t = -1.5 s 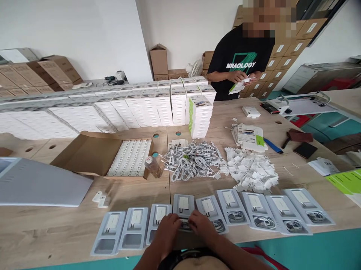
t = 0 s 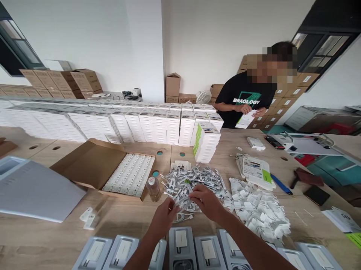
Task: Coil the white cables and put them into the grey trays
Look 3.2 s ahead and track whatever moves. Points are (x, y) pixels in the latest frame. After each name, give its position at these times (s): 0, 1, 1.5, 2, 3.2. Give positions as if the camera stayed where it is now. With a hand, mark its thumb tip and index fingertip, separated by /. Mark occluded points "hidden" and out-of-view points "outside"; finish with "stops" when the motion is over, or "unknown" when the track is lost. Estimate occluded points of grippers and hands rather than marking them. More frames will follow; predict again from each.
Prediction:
white cable: (183, 200) (179, 231) (182, 228) (177, 227) outside
left hand: (180, 208)/(178, 207) (178, 220)/(182, 231) (180, 237)/(180, 226) (174, 234)/(178, 237) outside
right hand: (191, 197)/(188, 199) (186, 223)/(186, 222) (191, 230)/(185, 226) (186, 231)/(186, 236) outside

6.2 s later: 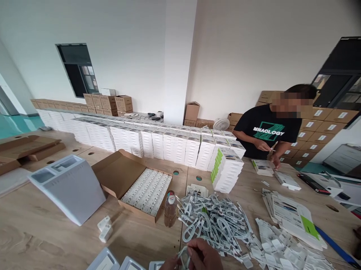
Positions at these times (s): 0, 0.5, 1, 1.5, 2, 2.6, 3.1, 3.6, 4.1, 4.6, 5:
white cable: (184, 257) (182, 259) (181, 261) (178, 266) outside outside outside outside outside stops

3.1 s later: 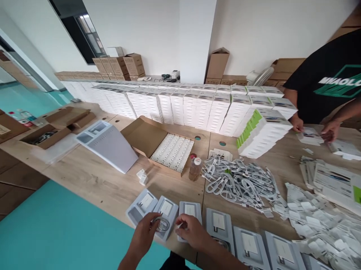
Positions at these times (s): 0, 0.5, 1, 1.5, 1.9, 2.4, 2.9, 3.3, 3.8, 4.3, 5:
white cable: (161, 224) (158, 227) (173, 224) stops
white cable: hidden hidden hidden hidden hidden hidden (239, 193) (192, 211) (180, 208) (179, 203) (175, 205)
grey tray: (164, 217) (156, 213) (166, 215) (179, 216) (175, 215) (174, 212) stops
grey tray: (142, 208) (142, 208) (142, 208) (142, 208) (142, 208) (152, 204) stops
left hand: (161, 220)/(162, 217) (153, 229)/(158, 222) (153, 238)/(168, 228) (157, 246)/(172, 233) (156, 234)/(167, 226) (159, 229)/(166, 214) (166, 220)/(168, 205) (189, 205)/(188, 212) (182, 201)/(177, 210) (177, 197)/(180, 205) (178, 203)/(179, 208)
right hand: (180, 232)/(178, 227) (188, 230)/(186, 229) (190, 238)/(188, 236) (178, 254)/(175, 238) (184, 249)/(178, 237) (223, 207)/(221, 200) (246, 191)/(243, 194) (201, 199)/(202, 203) (190, 203)/(191, 207) (187, 202)/(185, 201) (180, 211)/(179, 199)

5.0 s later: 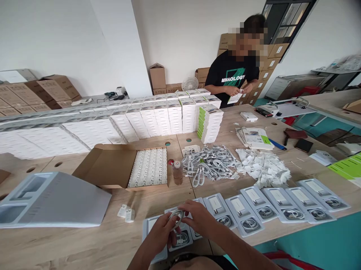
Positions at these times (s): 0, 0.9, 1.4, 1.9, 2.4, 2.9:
white cable: (177, 218) (174, 219) (175, 227) (176, 233) (164, 237) (154, 254)
left hand: (178, 215)/(181, 219) (180, 224)/(180, 224) (172, 218)/(179, 225) (175, 217)/(181, 225) (161, 233)/(162, 235) (147, 268)/(152, 252)
right hand: (183, 221)/(177, 211) (178, 213)/(180, 218) (180, 219)/(177, 215) (181, 225)/(178, 225) (172, 233)/(170, 234) (158, 247)/(160, 248)

